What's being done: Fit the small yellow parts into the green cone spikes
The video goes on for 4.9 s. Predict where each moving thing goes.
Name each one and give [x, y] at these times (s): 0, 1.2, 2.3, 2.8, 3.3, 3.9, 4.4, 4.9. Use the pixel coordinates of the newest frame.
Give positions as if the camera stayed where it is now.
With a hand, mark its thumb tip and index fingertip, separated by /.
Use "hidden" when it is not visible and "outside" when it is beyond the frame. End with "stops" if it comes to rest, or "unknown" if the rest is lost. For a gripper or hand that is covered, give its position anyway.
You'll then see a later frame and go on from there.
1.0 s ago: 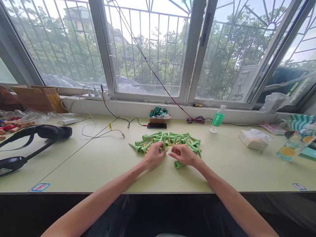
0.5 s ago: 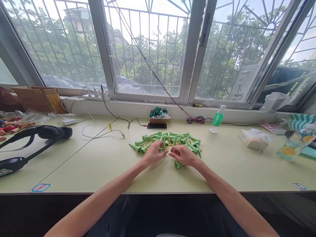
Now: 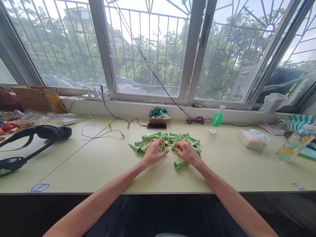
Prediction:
green cone spike: [175, 142] [174, 143] [173, 144] [170, 143] stops
right hand: [176, 148]/[174, 147] [176, 152]/[176, 153] [175, 151]/[174, 151] [173, 151]/[172, 148] [173, 149]/[172, 149] [181, 147]/[178, 148] [179, 148]/[178, 150] [180, 148]/[179, 152]

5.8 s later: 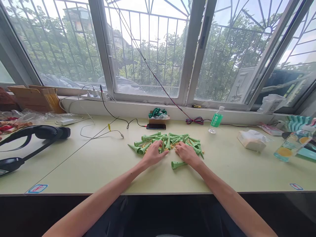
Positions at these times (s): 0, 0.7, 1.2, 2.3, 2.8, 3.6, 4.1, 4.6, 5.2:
right hand: [177, 149]/[178, 152] [183, 150]/[180, 151] [183, 147]/[178, 146] [182, 147]/[178, 148] [181, 146]/[178, 148] [178, 145]/[177, 146] [177, 140]/[176, 144] [176, 141]/[175, 141] [176, 141]/[175, 145]

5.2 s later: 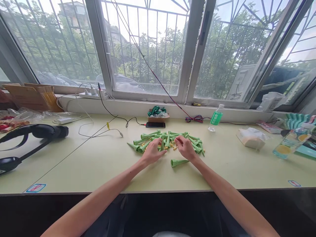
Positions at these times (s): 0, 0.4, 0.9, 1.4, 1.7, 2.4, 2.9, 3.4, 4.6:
small yellow part: [175, 140] [173, 142] [171, 145] [170, 143] [170, 143] [171, 144] [172, 143] [174, 140] [170, 145]
left hand: [166, 150]/[163, 145] [167, 149]/[163, 141] [169, 147]/[167, 146] [167, 145]/[168, 147] [167, 145]/[169, 148] [168, 146]/[169, 148] [166, 144]/[167, 146] [166, 148]/[163, 144] [166, 146]/[165, 144]
right hand: [176, 140]/[175, 143] [174, 141]/[174, 144] [173, 143]/[171, 144] [172, 144]/[170, 144] [172, 144]/[171, 145] [172, 143]/[172, 148] [173, 142]/[172, 146] [174, 140]/[174, 141] [171, 146]/[171, 146]

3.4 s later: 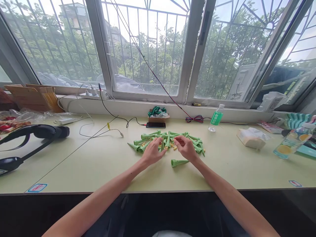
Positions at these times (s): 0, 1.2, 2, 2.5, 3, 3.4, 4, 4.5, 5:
small yellow part: [174, 140] [171, 145] [169, 146] stops
right hand: [175, 141]/[174, 141] [172, 146]/[171, 146] [170, 146]/[170, 147] [169, 148]/[169, 148] [169, 148]/[168, 148] [169, 148]/[169, 149] stops

